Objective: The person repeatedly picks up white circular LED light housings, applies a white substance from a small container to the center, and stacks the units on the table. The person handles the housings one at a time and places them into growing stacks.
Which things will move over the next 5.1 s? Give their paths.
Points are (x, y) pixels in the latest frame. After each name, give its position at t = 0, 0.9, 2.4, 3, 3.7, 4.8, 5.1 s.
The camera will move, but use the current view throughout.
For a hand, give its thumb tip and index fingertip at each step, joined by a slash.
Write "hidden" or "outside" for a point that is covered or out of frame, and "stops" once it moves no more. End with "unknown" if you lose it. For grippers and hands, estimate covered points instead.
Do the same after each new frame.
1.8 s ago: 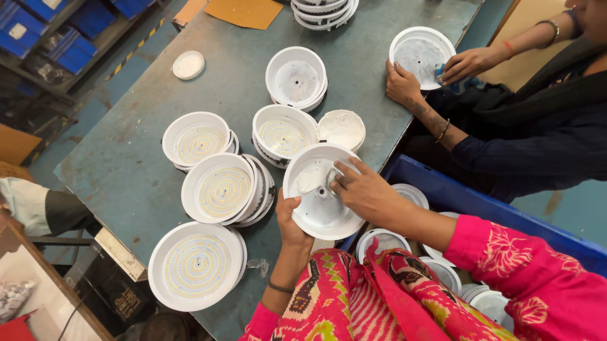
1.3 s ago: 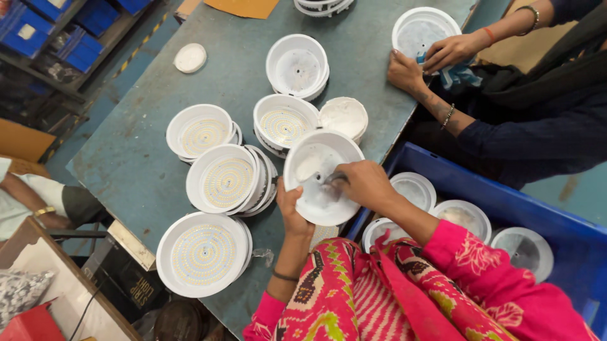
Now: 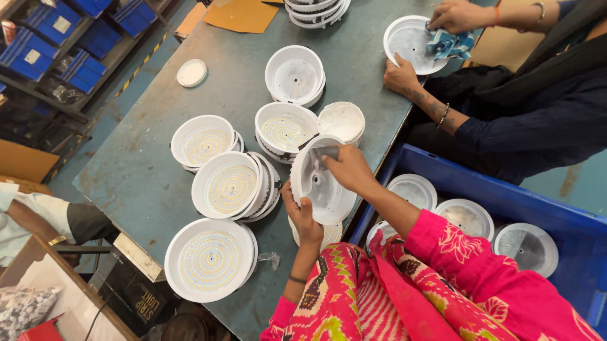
white round light housing: (323, 180) (339, 185) (328, 185) (330, 180) (331, 180) (273, 312) (268, 310)
metal scraper: (324, 157) (338, 192) (338, 189) (329, 217) (336, 190) (377, 182) (389, 174)
left hand: (303, 201)/(298, 176) (301, 170)/(311, 158) (296, 202)/(287, 174) (316, 213)/(290, 183) (317, 212)/(292, 183) (293, 260)/(280, 254) (353, 247)/(336, 197)
right hand: (325, 156)/(323, 152) (355, 219)/(331, 210) (348, 201)/(330, 180) (343, 223)/(330, 202) (339, 197)/(327, 175) (380, 184)/(371, 181) (392, 177)/(382, 172)

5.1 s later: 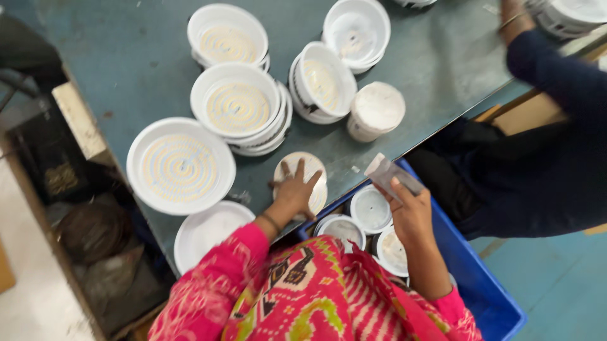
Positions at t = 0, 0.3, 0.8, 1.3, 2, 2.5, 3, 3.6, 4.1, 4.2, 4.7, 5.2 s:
metal scraper: (391, 176) (382, 176) (317, 157) (299, 209) (305, 187) (325, 182) (282, 204) (377, 204) (385, 205) (386, 205) (394, 202) (398, 112)
round LED board: (302, 192) (299, 178) (303, 182) (301, 174) (302, 177) (299, 170) (276, 172) (219, 245) (220, 245) (222, 244) (227, 237) (227, 237)
left hand: (313, 222)/(321, 170) (314, 193)/(301, 137) (282, 196)/(299, 134) (275, 191)/(295, 127) (262, 189)/(285, 123) (273, 193)/(268, 118) (260, 192)/(242, 116) (233, 276)/(256, 221) (245, 270)/(241, 223) (251, 269)/(238, 233) (296, 143)/(289, 136) (321, 31)/(322, 28)
right hand: (393, 180)/(385, 170) (385, 179)/(377, 171) (321, 166)/(312, 144) (304, 220)/(290, 195) (324, 206)/(302, 179) (323, 193)/(309, 170) (298, 248)/(281, 214) (376, 210)/(372, 194) (384, 210)/(380, 193) (385, 210)/(381, 194) (393, 208)/(390, 192) (403, 116)/(401, 107)

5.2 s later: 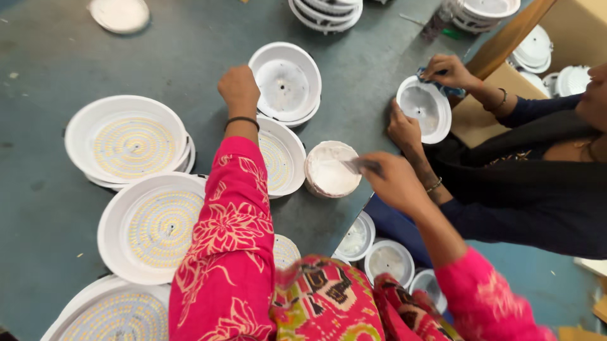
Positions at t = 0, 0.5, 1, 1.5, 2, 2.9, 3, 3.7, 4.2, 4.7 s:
metal scraper: (358, 166) (327, 155) (324, 160) (338, 147) (300, 222) hidden hidden (331, 148) (302, 243) (307, 224)
white round light housing: (284, 82) (254, 26) (226, 134) (270, 232) (308, 253) (286, 251) (282, 252) (273, 252) (297, 262) (313, 282)
left hand: (245, 78)/(245, 74) (227, 49)/(217, 44) (189, 180)/(185, 129) (234, 236)/(229, 215) (260, 256)/(261, 225) (254, 252)/(249, 234) (252, 253)/(247, 236) (241, 250)/(238, 235) (263, 263)/(256, 242) (289, 297)/(266, 254)
right hand: (365, 171)/(360, 159) (330, 161)/(327, 152) (324, 158)/(325, 155) (341, 152)/(332, 142) (314, 239)/(289, 232) (339, 160)/(335, 156) (332, 164)/(328, 160) (336, 150)/(333, 144) (315, 265)/(293, 246) (304, 228)/(293, 210)

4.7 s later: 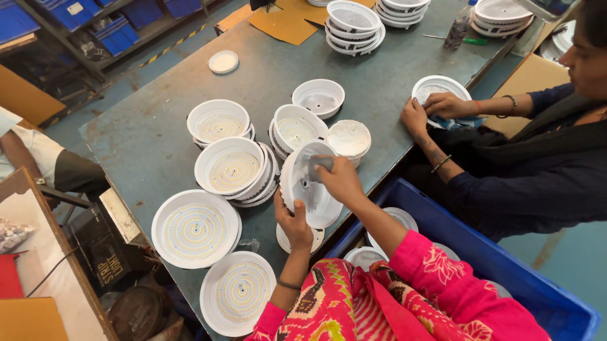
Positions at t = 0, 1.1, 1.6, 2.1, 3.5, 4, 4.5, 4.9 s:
metal scraper: (321, 167) (309, 162) (303, 211) (335, 204) (341, 200) (342, 180) (333, 187) (319, 202)
white round light housing: (312, 184) (317, 187) (322, 181) (328, 196) (329, 180) (325, 183) (324, 186) (321, 197)
left hand: (298, 200)/(290, 182) (292, 206)/(291, 182) (287, 185)/(294, 168) (296, 170)/(310, 170) (306, 201)/(298, 174) (305, 202)/(295, 179) (302, 205)/(293, 182) (299, 216)/(291, 195)
right hand: (317, 167)/(312, 157) (308, 165)/(305, 157) (313, 223)/(297, 205) (353, 228)/(334, 222) (341, 200)/(332, 182) (340, 188)/(332, 170) (334, 202)/(327, 182) (330, 222)/(316, 200)

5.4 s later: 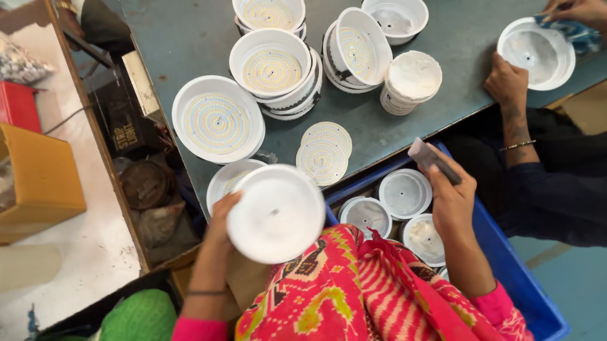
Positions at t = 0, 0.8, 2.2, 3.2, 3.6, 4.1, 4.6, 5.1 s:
metal scraper: (432, 161) (403, 164) (413, 79) (370, 129) (358, 174) (364, 151) (370, 160) (377, 121)
white round light housing: (276, 213) (238, 199) stops
round LED board: (321, 161) (324, 157) (341, 110) (359, 139) (355, 142) (356, 144) (363, 138) (370, 147)
left hand: (240, 192)/(250, 190) (336, 185)/(333, 144) (326, 116)/(334, 87) (349, 150)/(353, 100) (328, 139)/(347, 98) (317, 141)/(350, 99) (343, 162)/(342, 91) (351, 175)/(358, 101)
right hand: (431, 166)/(427, 148) (409, 169)/(402, 158) (416, 82)/(409, 74) (365, 140)/(361, 122) (357, 178)/(349, 161) (376, 163)/(358, 146) (370, 161)/(364, 144) (379, 127)/(377, 103)

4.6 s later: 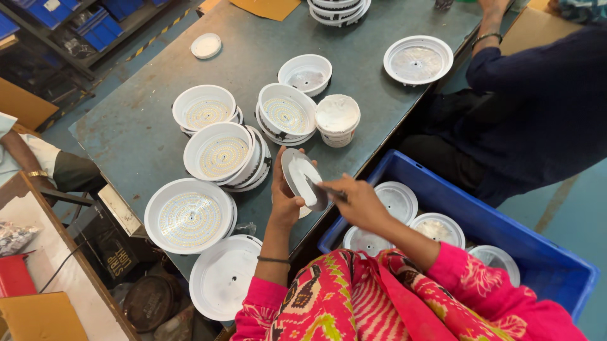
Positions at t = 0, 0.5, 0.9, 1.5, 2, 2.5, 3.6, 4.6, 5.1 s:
metal scraper: (329, 192) (317, 160) (326, 178) (421, 150) (413, 171) (412, 164) (362, 104) (356, 103) (303, 140)
round LED board: (304, 179) (316, 182) (306, 177) (282, 231) (256, 262) (245, 286) stops
white round light housing: (304, 75) (304, 75) (304, 75) (304, 75) (304, 75) (304, 75) (293, 60) (245, 120) (311, 159)
left hand: (304, 204)/(284, 148) (316, 211)/(300, 149) (321, 210)/(290, 147) (290, 278)/(274, 210) (281, 292)/(259, 270) (271, 167)/(264, 168) (275, 68)/(266, 59) (234, 143)/(225, 129) (275, 159)/(290, 150)
right hand: (330, 193)/(318, 181) (321, 164)/(311, 146) (321, 183)/(304, 163) (420, 161)/(420, 157) (421, 172)/(414, 168) (418, 166)/(411, 159) (359, 105)/(365, 101) (355, 103)/(351, 101) (320, 140)/(302, 135)

